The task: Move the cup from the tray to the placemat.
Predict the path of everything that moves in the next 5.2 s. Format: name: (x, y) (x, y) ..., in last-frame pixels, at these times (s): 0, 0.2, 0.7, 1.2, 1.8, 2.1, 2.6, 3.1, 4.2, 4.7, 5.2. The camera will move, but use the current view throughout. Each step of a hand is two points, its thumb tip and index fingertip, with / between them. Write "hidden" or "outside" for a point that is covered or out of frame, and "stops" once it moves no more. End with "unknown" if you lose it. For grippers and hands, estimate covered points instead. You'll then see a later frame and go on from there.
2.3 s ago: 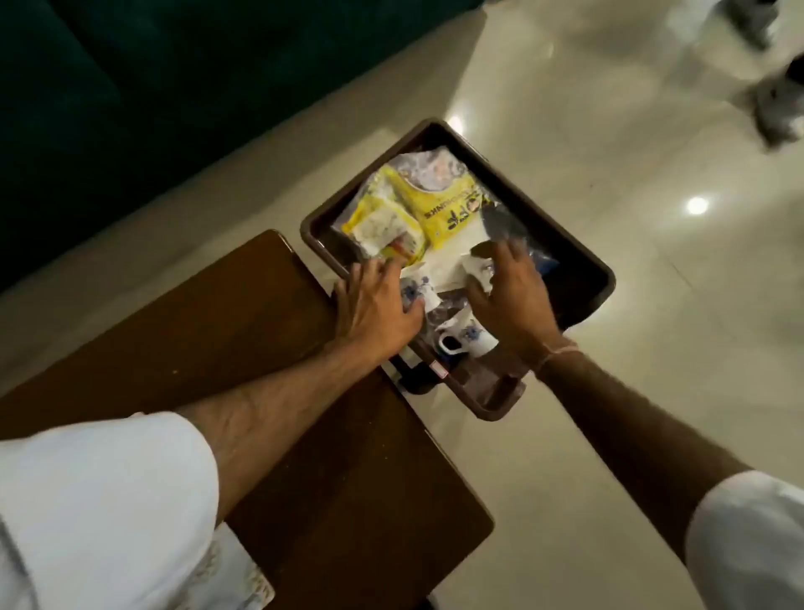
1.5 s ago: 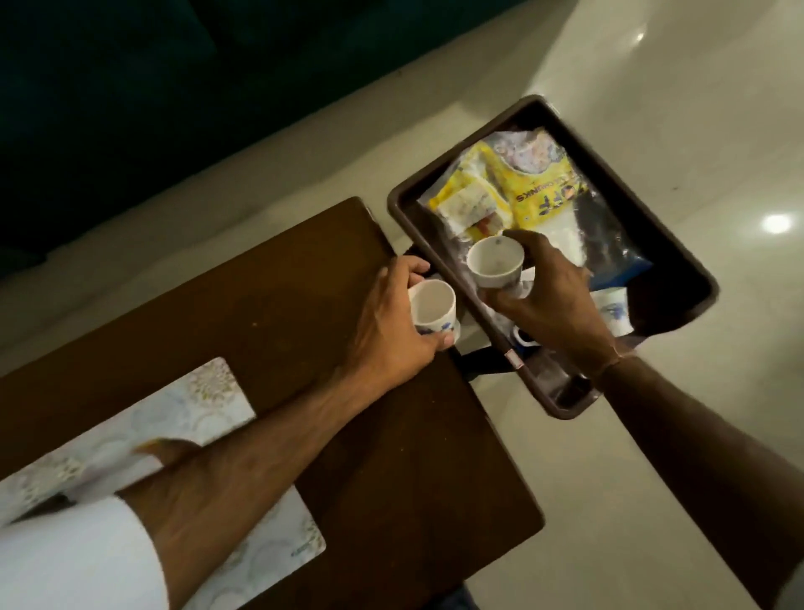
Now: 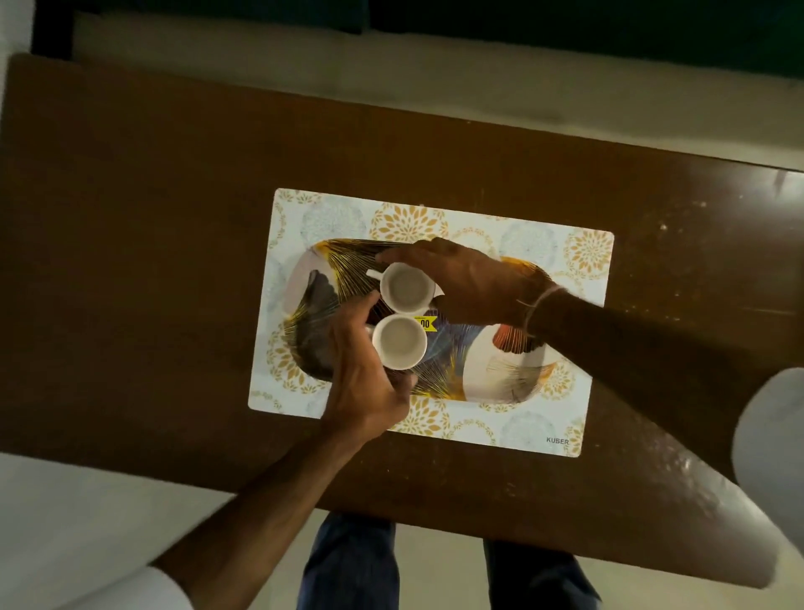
white cup with blue flower print: (407, 288) (407, 286) (407, 286) (407, 286) (407, 286) (407, 286) (407, 286) (407, 286) (407, 285) (405, 287) (425, 288)
white cup with blue flower print: outside outside outside outside outside outside (644, 329) (471, 335) (468, 348) (446, 343) hidden
white cup with blue flower print: outside outside outside outside outside outside (737, 330) (501, 283) (455, 288) stops
left hand: (421, 370)/(372, 295) (420, 349)/(369, 275) (632, 308)/(627, 268) outside outside outside (735, 366)/(693, 303) (536, 337)/(480, 307) (396, 340)/(404, 301) (392, 332)/(402, 303) (536, 296)/(541, 276)
right hand: (426, 307)/(385, 251) (450, 302)/(412, 234) (652, 287)/(665, 237) outside outside outside (760, 354)/outside (499, 313)/(551, 264) (485, 355)/(508, 337) (462, 343)/(476, 341) (609, 328)/(612, 320)

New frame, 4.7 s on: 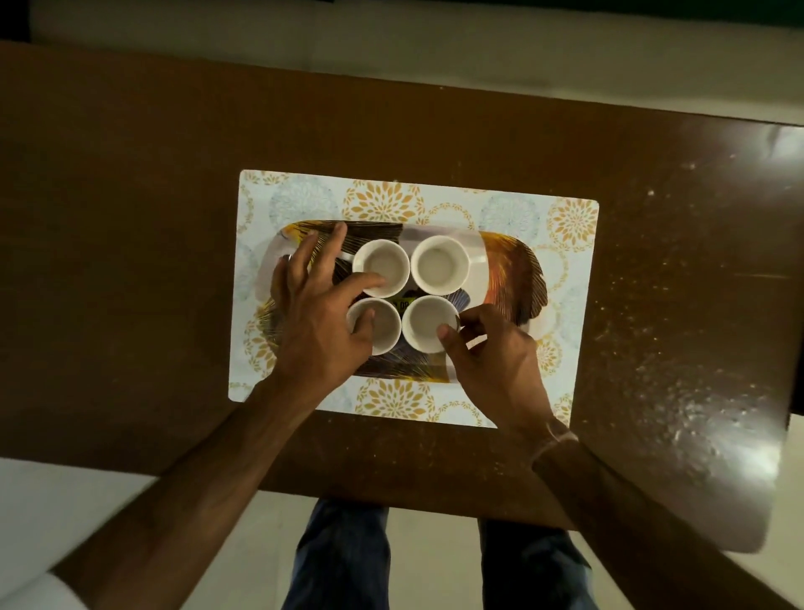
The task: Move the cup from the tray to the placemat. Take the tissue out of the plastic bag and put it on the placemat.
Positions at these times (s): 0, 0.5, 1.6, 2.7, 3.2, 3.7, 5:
left hand: (370, 316)/(379, 285) (515, 271)/(520, 249) outside outside outside outside outside
right hand: (442, 324)/(458, 321) (593, 301)/(598, 293) outside unknown

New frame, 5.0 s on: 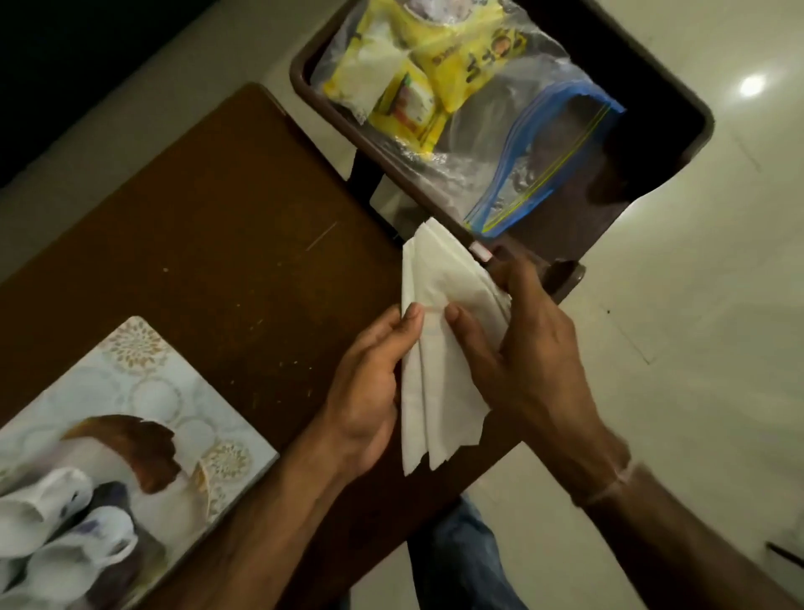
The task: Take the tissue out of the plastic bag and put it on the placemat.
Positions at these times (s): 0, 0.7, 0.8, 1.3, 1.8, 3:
folded white tissues: (446, 342) (221, 502) (190, 523) (112, 541) (45, 568) (107, 565)
left hand: (421, 306)/(443, 296) (178, 440)/(262, 400) (183, 463)/(238, 419) (101, 483)/(154, 450) (85, 475)/(163, 444) (139, 576)/(139, 578)
right hand: (451, 303)/(477, 268) (244, 418)/(273, 385) (216, 432)/(244, 402) outside outside (134, 490)/(165, 454)

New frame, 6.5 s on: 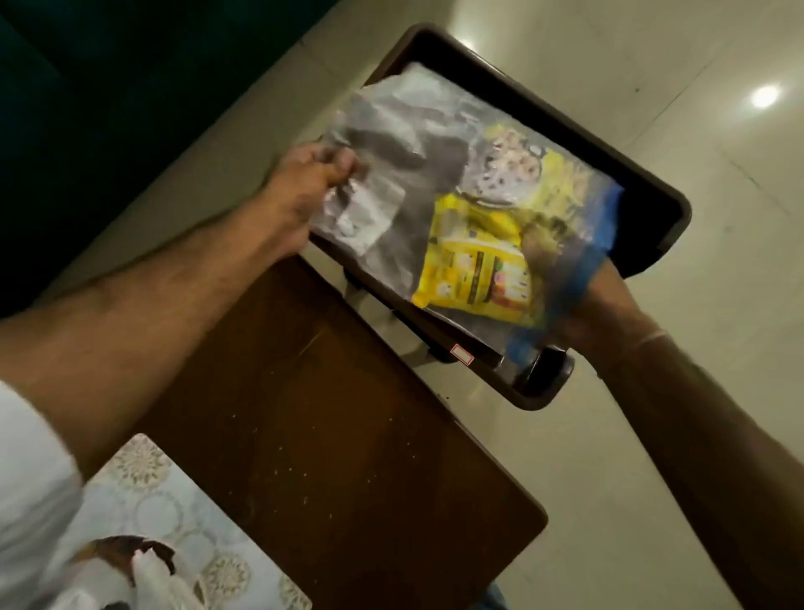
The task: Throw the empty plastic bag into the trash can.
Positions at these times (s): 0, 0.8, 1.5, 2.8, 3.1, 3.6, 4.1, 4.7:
clear zip bag with blue seal: (459, 208) outside hidden hidden hidden outside outside outside
yellow snack bag: (480, 262) (457, 326) hidden hidden hidden hidden hidden hidden
yellow snack bag: (530, 179) (554, 193) hidden hidden hidden hidden hidden hidden
left hand: (353, 163)/(365, 167) outside unknown
right hand: (533, 256)/(520, 234) (202, 164)/(246, 119) unknown

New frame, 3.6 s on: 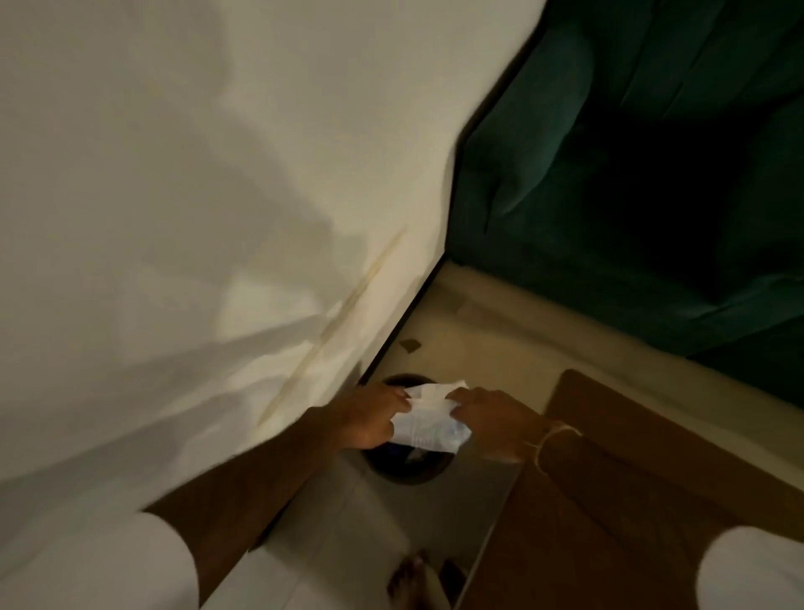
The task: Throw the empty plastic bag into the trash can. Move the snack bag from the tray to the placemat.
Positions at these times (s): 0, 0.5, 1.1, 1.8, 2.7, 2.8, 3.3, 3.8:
clear zip bag with blue seal: (428, 418) (404, 430) (410, 431) (414, 425) (414, 425) (414, 425) hidden hidden
left hand: (398, 420)/(411, 395) (391, 449)/(388, 443) (402, 450)/(394, 440) (413, 392)/(404, 383) (706, 63)/(664, 8) outside unknown
right hand: (463, 436)/(449, 404) (427, 456)/(423, 452) (424, 455)/(421, 444) (423, 403)/(421, 386) outside outside unknown

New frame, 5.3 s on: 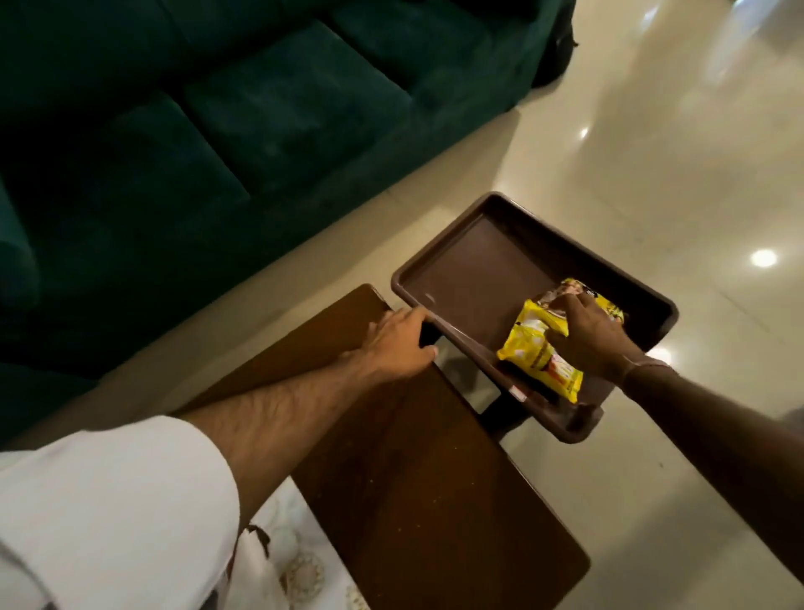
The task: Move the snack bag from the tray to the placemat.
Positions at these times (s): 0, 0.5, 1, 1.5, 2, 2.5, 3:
yellow snack bag: (540, 352) (557, 351) (539, 336) (430, 308) (141, 484) outside outside
yellow snack bag: (588, 302) (583, 310) (595, 306) (550, 288) (349, 383) outside (247, 603)
left hand: (436, 347)/(433, 319) (553, 345)/(520, 317) (541, 347)/(522, 324) (423, 330)/(438, 310) (165, 496)/(154, 462) outside outside
right hand: (546, 336)/(557, 307) (593, 318)/(611, 334) (597, 315)/(598, 309) (564, 300)/(556, 284) (371, 376)/(363, 355) (231, 574)/(231, 557) (243, 570)/(242, 546)

